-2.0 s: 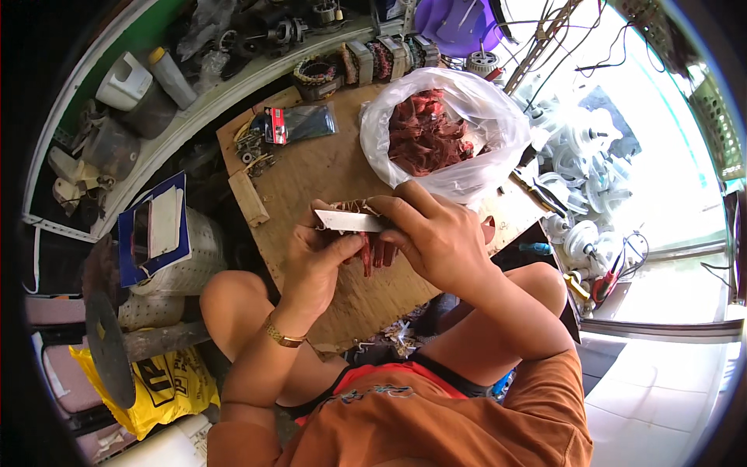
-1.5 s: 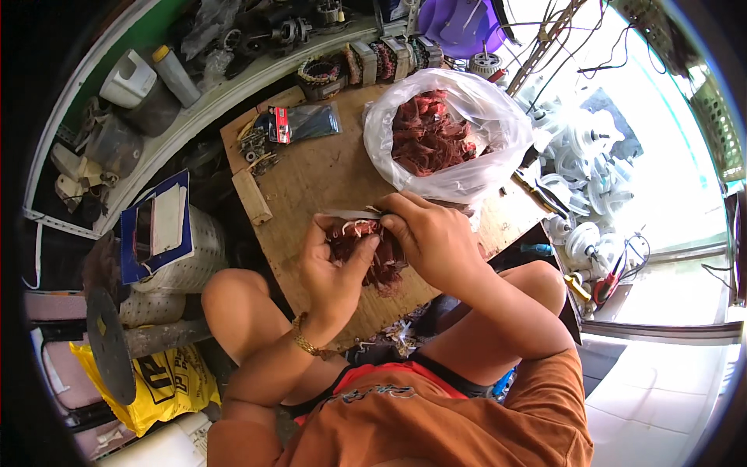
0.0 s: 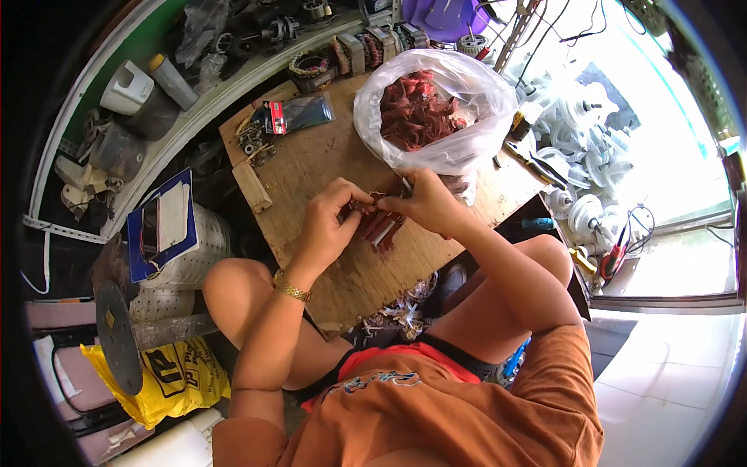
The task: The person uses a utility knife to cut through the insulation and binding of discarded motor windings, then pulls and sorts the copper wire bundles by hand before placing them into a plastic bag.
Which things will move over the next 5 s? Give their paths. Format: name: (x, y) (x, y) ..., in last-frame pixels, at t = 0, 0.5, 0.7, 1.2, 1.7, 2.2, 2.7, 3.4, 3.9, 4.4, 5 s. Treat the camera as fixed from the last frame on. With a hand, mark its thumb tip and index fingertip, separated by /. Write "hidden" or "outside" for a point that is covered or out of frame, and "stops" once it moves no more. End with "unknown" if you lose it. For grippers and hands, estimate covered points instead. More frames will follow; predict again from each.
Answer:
utility knife with red handle: (407, 187) (426, 168) (419, 180) (386, 188) (414, 162) (399, 173) (387, 184) (372, 170) (378, 169) (365, 182) (402, 142)
large string-bound copper winding: (376, 219) (395, 243) (401, 228) (395, 236) stops
small copper wire bundle: hidden (349, 208) (319, 194) (354, 198) (360, 176) (343, 195) (355, 206) (334, 185) (325, 183) (342, 201) (360, 198)
left hand: (355, 210)/(360, 202) (345, 204)/(345, 195) (314, 193)/(317, 179) (347, 203)/(348, 198) (352, 210)/(343, 208) (349, 202)/(346, 183) (342, 203)/(339, 195) (331, 182)/(327, 184) (308, 173)/(311, 173) (339, 182)/(340, 181) (357, 194)/(353, 195)
right hand: (380, 204)/(382, 194) (405, 176)/(405, 172) (400, 187)/(401, 186) (357, 214)/(360, 209) (380, 178)/(384, 165) (367, 189)/(371, 182) (364, 201)/(373, 209) (351, 195)/(365, 164) (360, 190)/(369, 166) (365, 188)/(363, 172) (386, 156)/(391, 144)

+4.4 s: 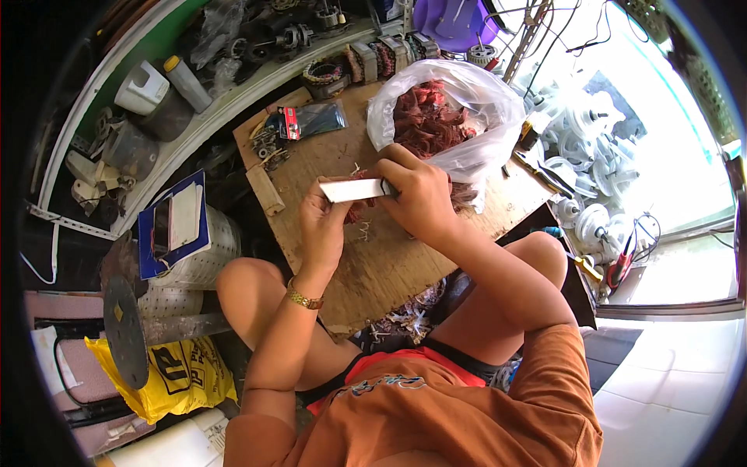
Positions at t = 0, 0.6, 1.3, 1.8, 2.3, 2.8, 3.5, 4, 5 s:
utility knife with red handle: (378, 188) (413, 150) (411, 168) (406, 173) (393, 179) (391, 174) (404, 173) (399, 187) (419, 182)
small copper wire bundle: (355, 205) (373, 203) (348, 184) (366, 196) (355, 203) (360, 199) (369, 189) (361, 182) (344, 171)
left hand: (352, 187)/(353, 186) (370, 199)/(366, 200) (339, 184)/(341, 182) (347, 187)/(361, 183) (345, 191)/(360, 198) (350, 188)/(359, 202) (341, 191)/(368, 182) (333, 184)/(360, 173) (312, 174)/(327, 180)
right hand: (378, 193)/(376, 178) (398, 164)/(403, 151) (377, 188)/(379, 176) (379, 181)/(377, 193) (385, 196)/(389, 177) (384, 191)/(390, 178) (373, 179)/(362, 172) (368, 187)/(369, 192) (393, 204)/(402, 189)

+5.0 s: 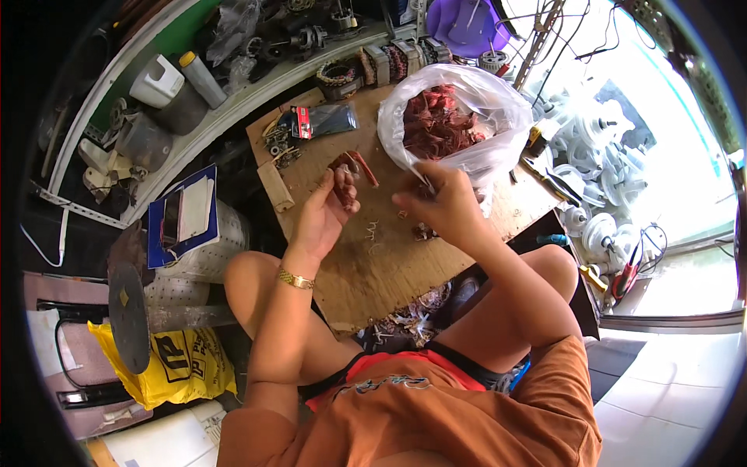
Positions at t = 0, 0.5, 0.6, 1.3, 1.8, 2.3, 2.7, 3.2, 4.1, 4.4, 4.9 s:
utility knife with red handle: (425, 183) (390, 176) (392, 176) (496, 131) (407, 181) (411, 175) (419, 162) (412, 159) (399, 183) (391, 190) (483, 98)
small copper wire bundle: (353, 170) (358, 183) (357, 181) (365, 201) (369, 209) (370, 196) (374, 174) (375, 178) (373, 196) (373, 202) (464, 101)
left hand: (321, 172)/(336, 178) (334, 184)/(352, 173) (334, 186)/(353, 176) (345, 185)/(360, 198) (351, 187)/(371, 195) (359, 194)/(365, 196) (364, 192)/(371, 199) (365, 197)/(372, 202) (364, 182)/(363, 179) (364, 183)/(363, 186) (336, 174)/(340, 180)
right hand: (399, 205)/(408, 190) (372, 193)/(380, 170) (368, 192)/(376, 175) (464, 127)/(472, 126) (394, 198)/(392, 181) (390, 182)/(393, 172) (395, 166)/(399, 160) (396, 164)/(403, 155) (391, 190)/(395, 176) (386, 204)/(390, 185) (454, 102)/(463, 99)

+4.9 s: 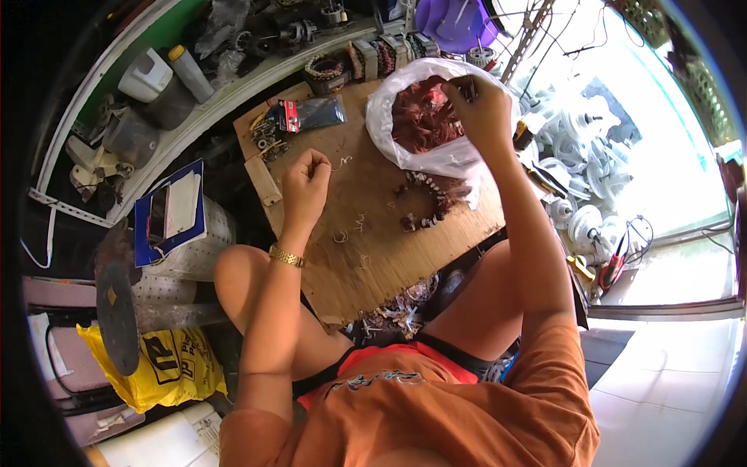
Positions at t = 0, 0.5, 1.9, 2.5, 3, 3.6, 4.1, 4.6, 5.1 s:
utility knife with red handle: (472, 91) (508, 98) (417, 167) (425, 162) (403, 160) (369, 185) (367, 182) (361, 181) (360, 171)
large string-bound copper winding: (428, 201) (431, 201) (380, 202) (361, 215) (356, 165) (326, 161) (327, 158) stops
left hand: (326, 165)/(329, 171) (405, 222)/(406, 214) (381, 196)/(367, 185) (371, 213)/(360, 190) (318, 171)/(357, 171) (330, 177)/(332, 156) (326, 181)/(330, 158) (330, 183)/(331, 157) (332, 180)/(335, 151)
right hand: (443, 94)/(452, 92) (479, 90)/(471, 89) (388, 192)/(389, 177) (396, 189)/(393, 176) (370, 170)/(370, 168) (360, 195)/(367, 144) (365, 193)/(368, 154) (362, 191)/(374, 166) (360, 180)/(372, 155)

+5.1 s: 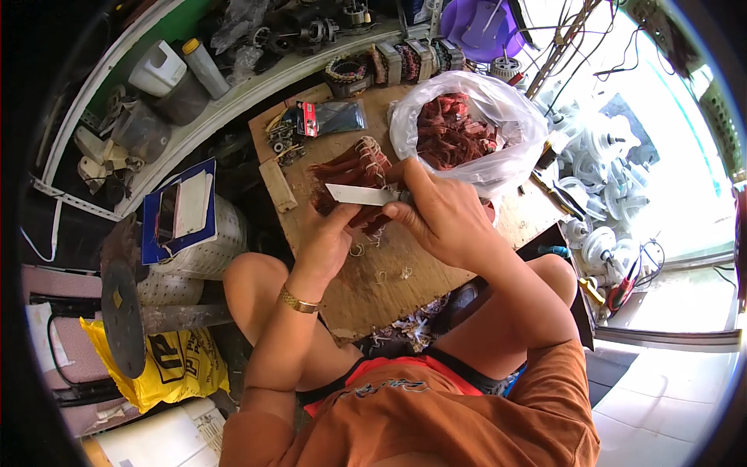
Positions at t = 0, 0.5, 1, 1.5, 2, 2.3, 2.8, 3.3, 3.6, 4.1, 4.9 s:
utility knife with red handle: (388, 196) (390, 203) (383, 206) (414, 171) (373, 212) (374, 204) (375, 202) (395, 207) (404, 184) (432, 179) (413, 182)
large string-bound copper winding: (354, 177) (353, 179) (350, 176) (356, 186) (340, 180) (344, 175) (340, 178) (344, 179) (341, 181) (314, 178) (367, 191)
left hand: (356, 202)/(359, 169) (363, 208)/(362, 177) (352, 208)/(357, 177) (367, 204)/(362, 170) (354, 203)/(342, 174) (361, 209)/(349, 176) (361, 211)/(354, 176) (355, 203)/(353, 174) (346, 190)/(349, 168) (309, 176)/(318, 163) (341, 191)/(366, 169)
right hand: (387, 207)/(401, 178) (387, 214)/(401, 182) (384, 214)/(396, 184) (388, 188)/(398, 174) (375, 211)/(391, 180) (374, 213)/(383, 178) (376, 213)/(376, 179) (392, 205)/(386, 189) (385, 198)/(392, 177) (400, 190)/(397, 182) (391, 201)/(394, 176)

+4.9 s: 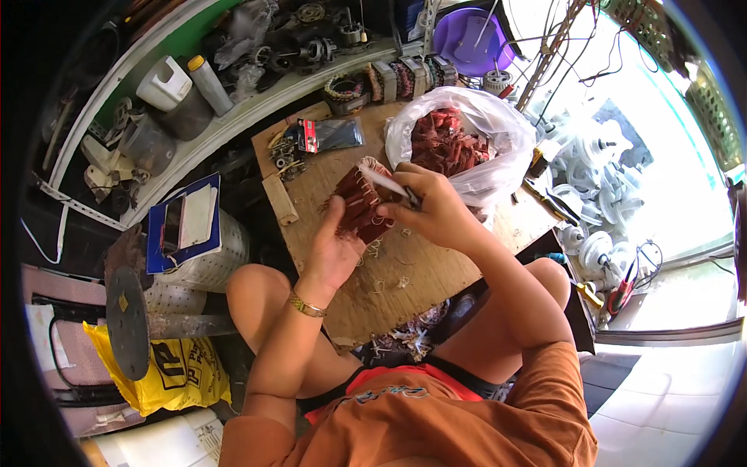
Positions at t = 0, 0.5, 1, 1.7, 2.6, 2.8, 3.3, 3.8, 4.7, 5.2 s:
utility knife with red handle: (404, 191) (379, 213) (370, 210) (367, 208) (388, 218) (387, 223) (378, 211) (374, 205) (367, 210) (404, 181)
large string-bound copper winding: (362, 201) (345, 196) (343, 191) (349, 199) (359, 204) (358, 205) (348, 204) (345, 208) (340, 198) (344, 198)
left hand: (338, 201)/(360, 181) (339, 201)/(350, 186) (341, 207)/(347, 193) (348, 207)/(351, 190) (360, 216)/(363, 201) (360, 219)/(364, 205) (363, 219)/(365, 206) (345, 206)/(346, 188) (355, 218)/(355, 205) (356, 207)/(356, 187)
right hand: (384, 210)/(386, 187) (377, 224)/(379, 187) (367, 224)/(375, 195) (364, 217)/(384, 201) (386, 228)/(389, 176) (385, 231)/(390, 178) (371, 222)/(387, 197) (373, 214)/(382, 184) (362, 224)/(379, 196) (372, 202)/(382, 188)

